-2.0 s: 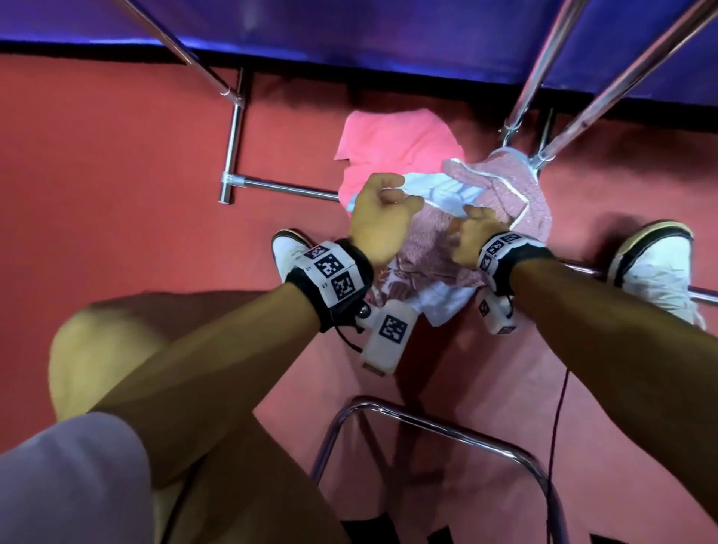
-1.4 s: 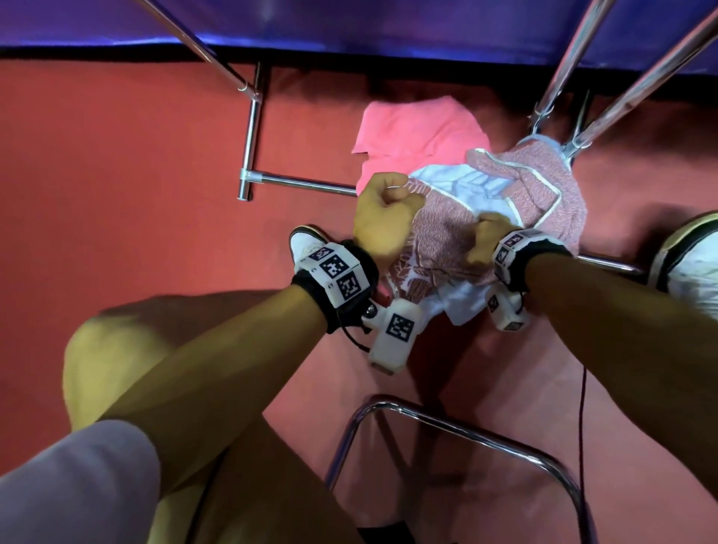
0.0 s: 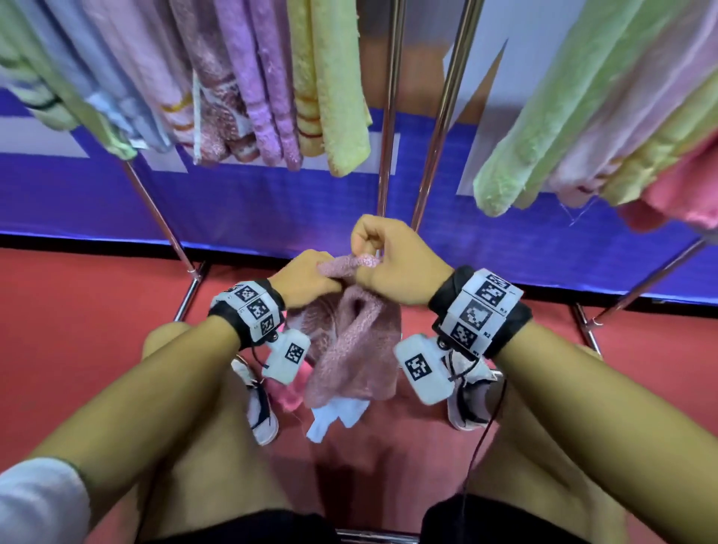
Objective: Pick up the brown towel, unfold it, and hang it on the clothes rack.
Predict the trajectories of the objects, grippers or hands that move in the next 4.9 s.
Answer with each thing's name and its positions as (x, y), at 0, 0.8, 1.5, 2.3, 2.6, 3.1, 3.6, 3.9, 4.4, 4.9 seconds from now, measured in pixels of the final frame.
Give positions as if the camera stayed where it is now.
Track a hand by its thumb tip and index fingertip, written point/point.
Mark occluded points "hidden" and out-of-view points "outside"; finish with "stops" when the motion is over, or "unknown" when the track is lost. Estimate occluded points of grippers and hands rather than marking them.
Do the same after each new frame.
brown patterned towel: (353, 342) (360, 383) (356, 394) (357, 400) (357, 400) (365, 378) (363, 370) (360, 383) (360, 392) (360, 392)
left hand: (339, 288)/(328, 288) (341, 348)/(332, 345) (354, 357)/(350, 325) (359, 361)/(349, 356) (362, 361)/(346, 354) (328, 345)/(319, 344) (295, 322)/(292, 330) (333, 322)/(329, 328) (367, 334)/(367, 325) (364, 329)/(368, 323)
right hand: (345, 268)/(360, 258) (391, 339)/(377, 338) (386, 355)/(387, 349) (358, 356)/(364, 350) (362, 352)/(371, 346) (413, 311)/(423, 314) (432, 307)/(439, 311) (398, 327)/(402, 321) (391, 344)/(372, 337) (374, 331)/(375, 340)

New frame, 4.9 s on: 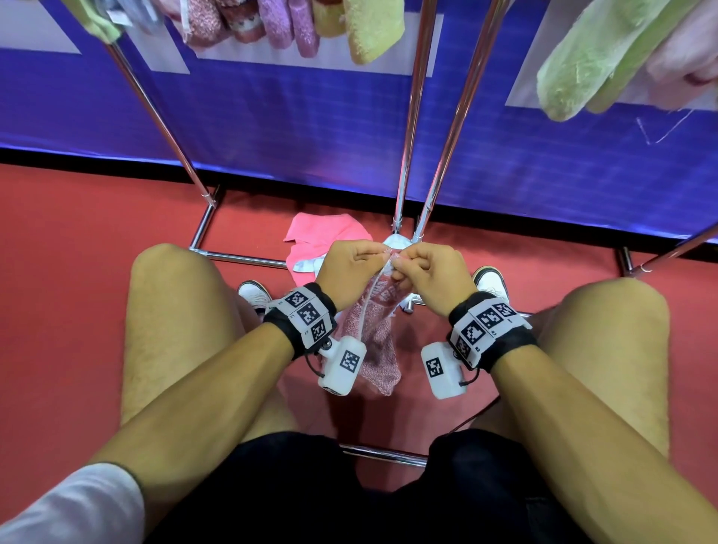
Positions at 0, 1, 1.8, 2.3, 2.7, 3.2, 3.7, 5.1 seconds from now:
brown patterned towel: (376, 323) (376, 325) (375, 323) (369, 316) (367, 317) (366, 311) (364, 308) (375, 301)
left hand: (384, 256)/(389, 251) (390, 262)/(396, 266) (381, 262)/(383, 252) (365, 244)/(365, 240) (362, 241)/(362, 238) (345, 233)/(340, 234) (343, 232)/(341, 231) (355, 226)/(346, 232)
right hand: (395, 259)/(396, 269) (394, 266)/(395, 273) (405, 277)/(399, 271) (403, 295)/(422, 292) (386, 315)/(406, 310) (414, 271)/(431, 273) (411, 289)/(411, 265) (427, 240)/(429, 228)

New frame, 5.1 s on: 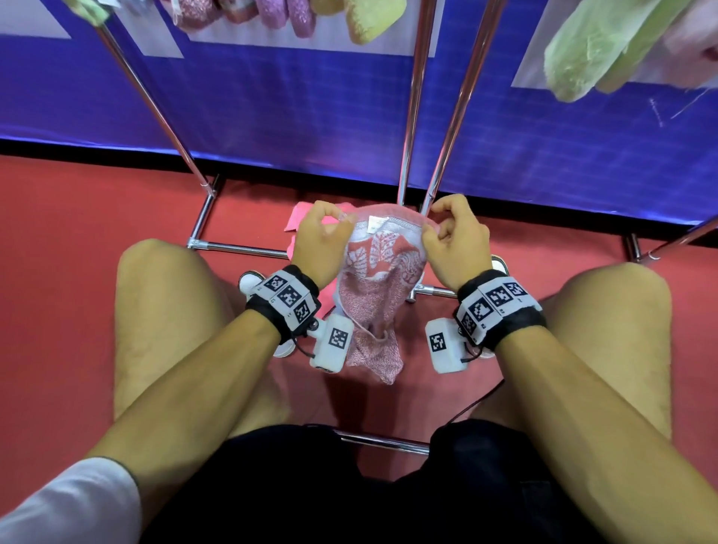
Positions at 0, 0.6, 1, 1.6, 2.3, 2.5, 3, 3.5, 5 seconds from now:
brown patterned towel: (376, 292) (374, 309) (376, 311) (375, 314) (375, 312) (375, 312) (373, 304) (372, 296) hidden
left hand: (354, 215)/(345, 221) (389, 238)/(390, 236) (385, 242)/(389, 238) (387, 259)/(399, 245) (384, 248)/(391, 244) (384, 245)/(391, 243) (382, 249)/(381, 232) (365, 217)/(363, 204) unknown
right hand: (428, 229)/(430, 217) (400, 245)/(393, 237) (391, 246)/(386, 241) (394, 249)/(397, 246) (397, 248)/(396, 247) (397, 245)/(397, 245) (417, 246)/(415, 206) (390, 222)/(396, 216) unknown

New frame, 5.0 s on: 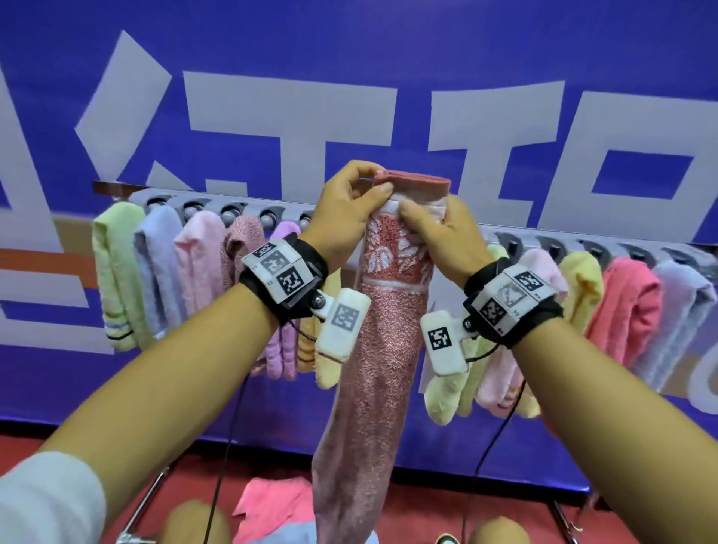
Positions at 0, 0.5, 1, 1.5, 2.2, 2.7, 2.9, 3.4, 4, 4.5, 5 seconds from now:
brown patterned towel: (377, 353) (382, 349) (405, 327) (448, 320) (452, 325) (462, 337) (468, 324) (510, 326) (680, 368) outside outside
left hand: (390, 188)/(386, 177) (412, 267)/(405, 234) (397, 318)/(408, 318) (473, 264)/(470, 300) (452, 288)/(455, 304) (465, 303)/(457, 322) (478, 277)/(483, 294) (518, 290)/(524, 304) (689, 295)/(698, 298) outside outside
right hand: (402, 201)/(399, 203) (411, 201)/(406, 218) (512, 173)/(505, 187) (473, 246)/(471, 254) (468, 283)/(464, 299) (492, 315)/(493, 309) (487, 297)/(472, 297) (563, 296)/(547, 293) outside/(689, 310) outside outside

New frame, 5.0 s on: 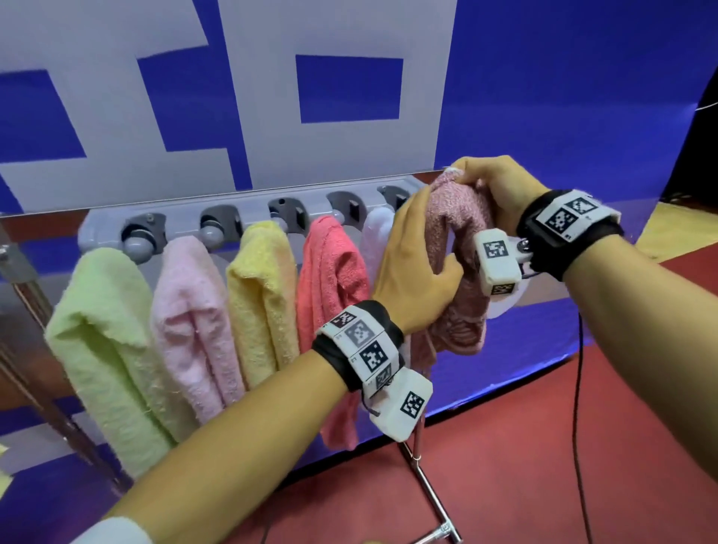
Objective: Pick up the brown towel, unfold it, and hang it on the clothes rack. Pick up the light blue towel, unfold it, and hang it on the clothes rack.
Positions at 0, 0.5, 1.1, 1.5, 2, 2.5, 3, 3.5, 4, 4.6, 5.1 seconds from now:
brown patterned towel: (460, 264) (453, 286) (436, 298) (432, 369) (432, 369) hidden hidden hidden hidden hidden hidden
left hand: (446, 258)/(423, 192) (437, 267)/(431, 206) (430, 247)/(420, 194) (250, 243)/(237, 176) outside outside outside outside outside outside outside
right hand: (457, 182)/(450, 181) (445, 238)/(447, 242) (446, 192)/(438, 180) (281, 228)/(282, 211) outside outside outside outside outside outside outside

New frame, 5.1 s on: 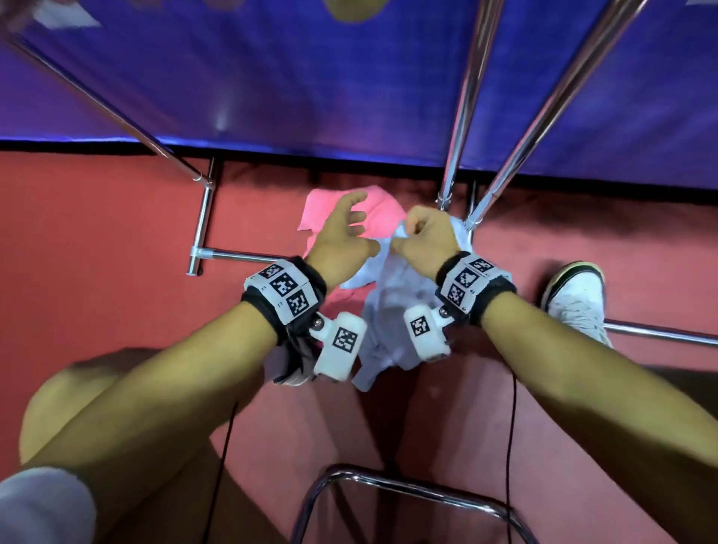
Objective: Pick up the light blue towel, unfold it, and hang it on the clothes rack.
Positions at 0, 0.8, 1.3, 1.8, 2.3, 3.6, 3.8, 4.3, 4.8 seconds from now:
light blue towel: (398, 303) (368, 424) (406, 410) (423, 390) (400, 440) (446, 391) (434, 391) (437, 380) (419, 408)
left hand: (371, 252)/(367, 199) (375, 353)/(323, 379) (375, 402)/(359, 409) (374, 406)/(360, 390) (408, 430)/(399, 416) (382, 390)/(363, 397) (366, 385)/(342, 387) (338, 365)/(316, 371) (387, 392)/(392, 380)
right hand: (391, 244)/(408, 234) (426, 361)/(441, 371) (517, 406)/(475, 370) (529, 389)/(522, 371) (442, 406)/(428, 387) (541, 358)/(565, 335) (578, 346)/(591, 325) (606, 325)/(625, 333) (474, 397)/(455, 412)

